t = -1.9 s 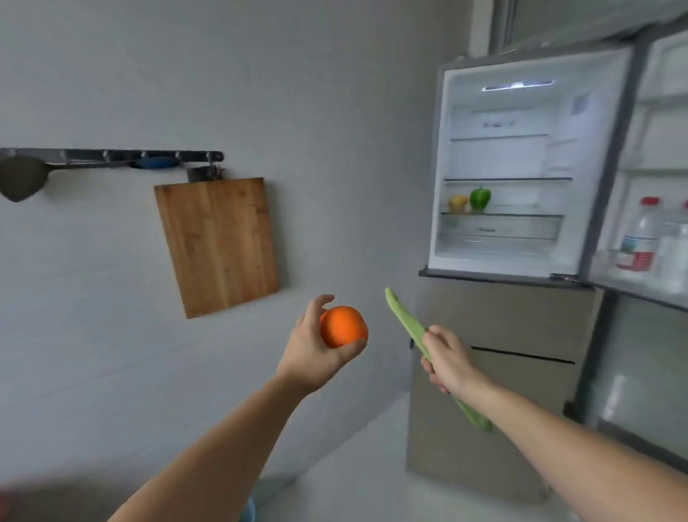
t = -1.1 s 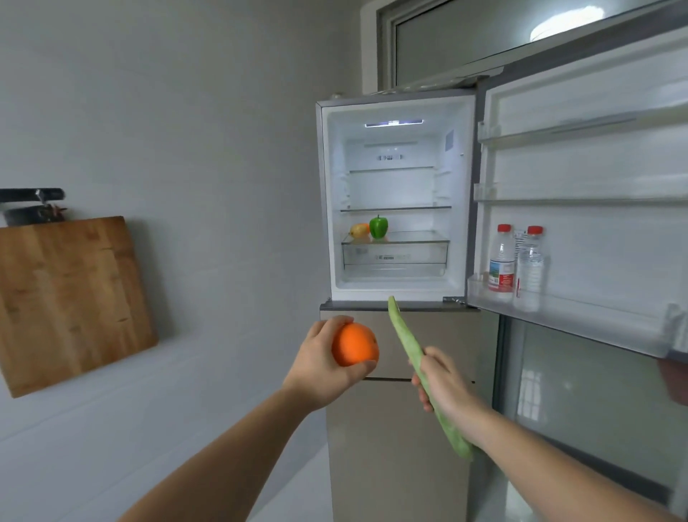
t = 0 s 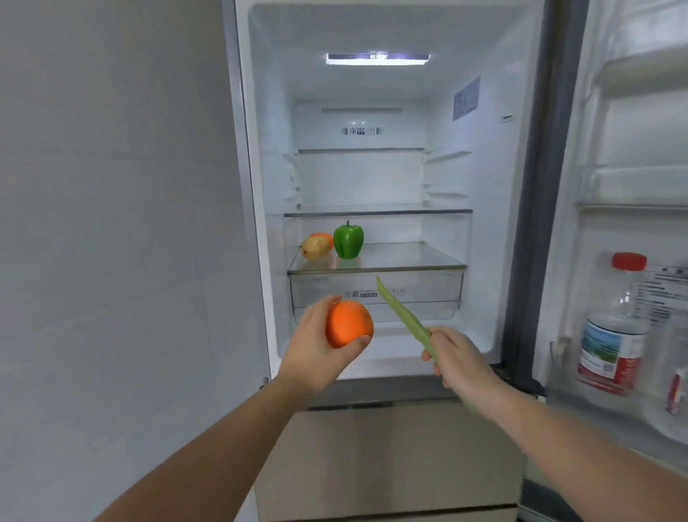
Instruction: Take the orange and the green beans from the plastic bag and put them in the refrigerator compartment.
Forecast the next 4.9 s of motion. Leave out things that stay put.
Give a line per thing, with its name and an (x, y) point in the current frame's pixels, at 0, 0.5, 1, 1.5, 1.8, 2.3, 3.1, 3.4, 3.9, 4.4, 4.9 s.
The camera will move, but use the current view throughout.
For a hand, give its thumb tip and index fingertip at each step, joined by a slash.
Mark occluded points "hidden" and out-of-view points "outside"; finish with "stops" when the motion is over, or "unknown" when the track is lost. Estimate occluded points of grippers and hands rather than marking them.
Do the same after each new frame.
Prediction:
orange: (349, 324) (357, 256) (360, 248) (389, 244) (392, 236) (392, 232) (378, 237) (378, 237) (378, 237) (378, 237) hidden
long green bean: (425, 337) (394, 277) (399, 257) (415, 264) (415, 259) (424, 266) (351, 270) (349, 268) (342, 265) (342, 265) hidden
left hand: (368, 336)/(341, 294) (374, 259)/(348, 238) (370, 247)/(350, 233) (398, 243)/(380, 235) (401, 236)/(384, 227) (396, 236)/(383, 232) (340, 249)/(344, 252) (335, 250)/(340, 253) (359, 256)/(356, 248) (439, 336)/(447, 316) outside
right hand: (435, 335)/(418, 341) (398, 269)/(399, 267) (397, 251)/(401, 250) (404, 250)/(411, 250) (414, 253)/(417, 253) (432, 258)/(430, 249) (357, 261)/(358, 261) (360, 263)/(363, 259) (401, 272)/(397, 261) (483, 352)/(492, 320) unknown

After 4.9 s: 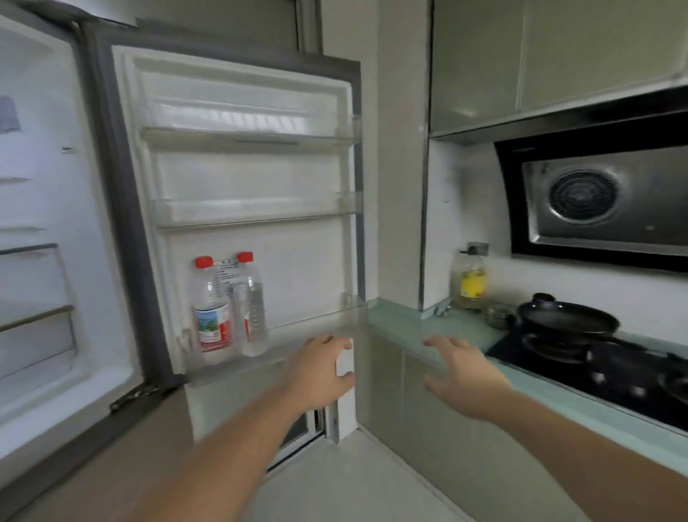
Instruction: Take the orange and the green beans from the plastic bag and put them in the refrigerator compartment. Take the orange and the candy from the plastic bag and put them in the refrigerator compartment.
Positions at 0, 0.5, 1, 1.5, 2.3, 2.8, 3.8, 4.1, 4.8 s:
left hand: (355, 371)/(353, 339) outside outside unknown
right hand: (422, 377)/(421, 339) outside unknown

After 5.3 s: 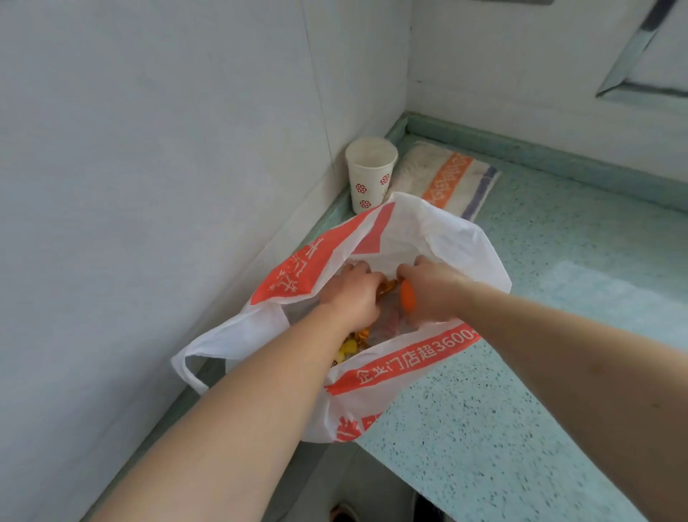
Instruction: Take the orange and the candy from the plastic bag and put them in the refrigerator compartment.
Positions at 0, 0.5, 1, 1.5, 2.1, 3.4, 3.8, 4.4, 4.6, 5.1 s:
orange: (410, 295) (408, 295) (404, 302) (360, 318) outside hidden hidden hidden hidden hidden
gold-wrapped candy: (387, 286) (379, 290) (315, 297) (282, 275) hidden hidden hidden hidden hidden hidden
left hand: (382, 297)/(384, 281) (364, 299)/(374, 272) (312, 303)/(315, 299) (297, 279)/(301, 280) outside unknown
right hand: (401, 327)/(399, 285) (400, 326)/(397, 284) (393, 329)/(397, 290) (341, 359)/(340, 312) outside unknown

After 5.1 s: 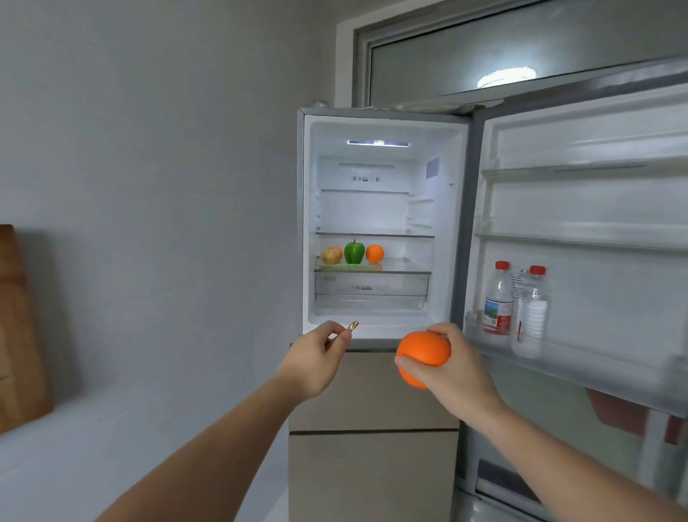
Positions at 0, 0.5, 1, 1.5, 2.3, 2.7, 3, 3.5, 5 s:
orange: (423, 357) (379, 303) (365, 270) (382, 252) (397, 250) (398, 249) (397, 249) (395, 250) (382, 245)
gold-wrapped candy: (343, 333) (333, 298) (343, 263) (361, 229) (380, 227) stops
left hand: (345, 328)/(348, 338) (334, 297)/(338, 302) (348, 264)/(348, 262) (361, 231)/(363, 226) (375, 226)/(377, 227) (378, 227)/(382, 225) (377, 217)/(381, 211) (371, 219)/(372, 214) (393, 277)/(397, 262)
right hand: (395, 361)/(425, 329) (365, 311)/(387, 284) (356, 276)/(369, 261) (377, 257)/(391, 247) (392, 253)/(398, 254) (394, 252)/(397, 254) (393, 251)/(397, 252) (391, 253)/(397, 254) (413, 276)/(422, 254)

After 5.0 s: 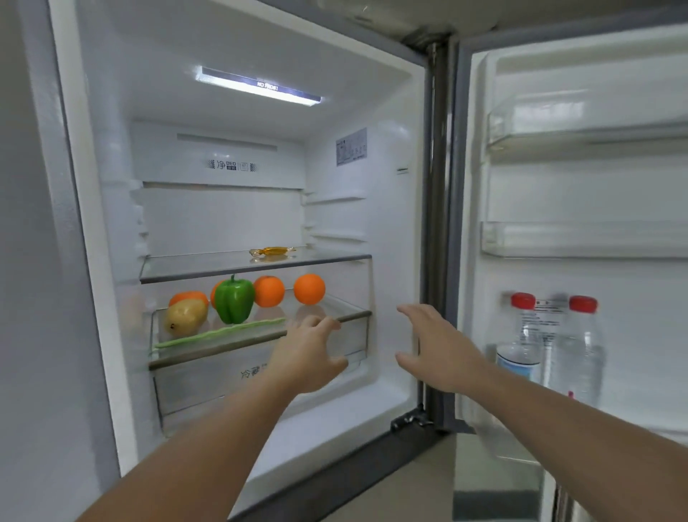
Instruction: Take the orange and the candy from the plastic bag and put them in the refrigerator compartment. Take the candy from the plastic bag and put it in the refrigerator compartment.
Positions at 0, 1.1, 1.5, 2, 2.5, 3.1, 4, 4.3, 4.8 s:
left hand: (348, 355)/(343, 319) outside unknown
right hand: (393, 350)/(396, 299) outside unknown

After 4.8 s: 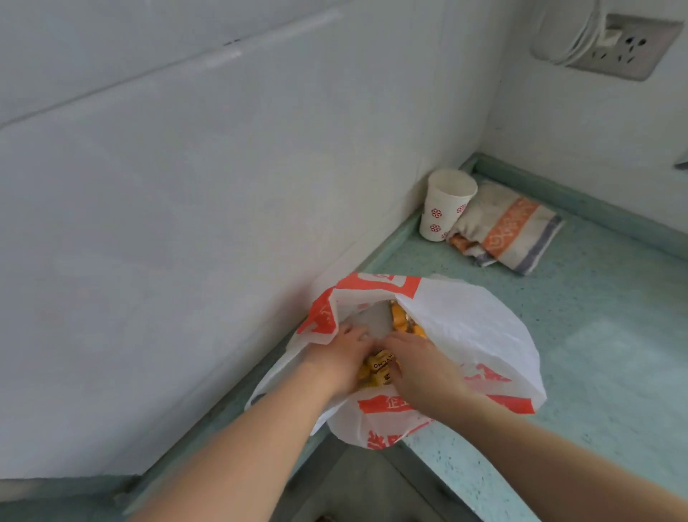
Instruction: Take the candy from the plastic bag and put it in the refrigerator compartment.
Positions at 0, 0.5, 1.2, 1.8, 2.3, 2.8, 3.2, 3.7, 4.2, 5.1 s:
yellow-wrapped candy: (378, 363) (379, 360) (460, 297) outside hidden hidden hidden hidden hidden hidden
small pale-wrapped candy: hidden hidden (408, 300) outside hidden hidden hidden hidden hidden hidden
left hand: (373, 369)/(379, 337) (365, 349)/(363, 340) (416, 300)/(423, 298) (648, 327)/outside unknown
right hand: (389, 354)/(371, 343) (387, 352)/(380, 355) (453, 296)/(459, 322) outside unknown

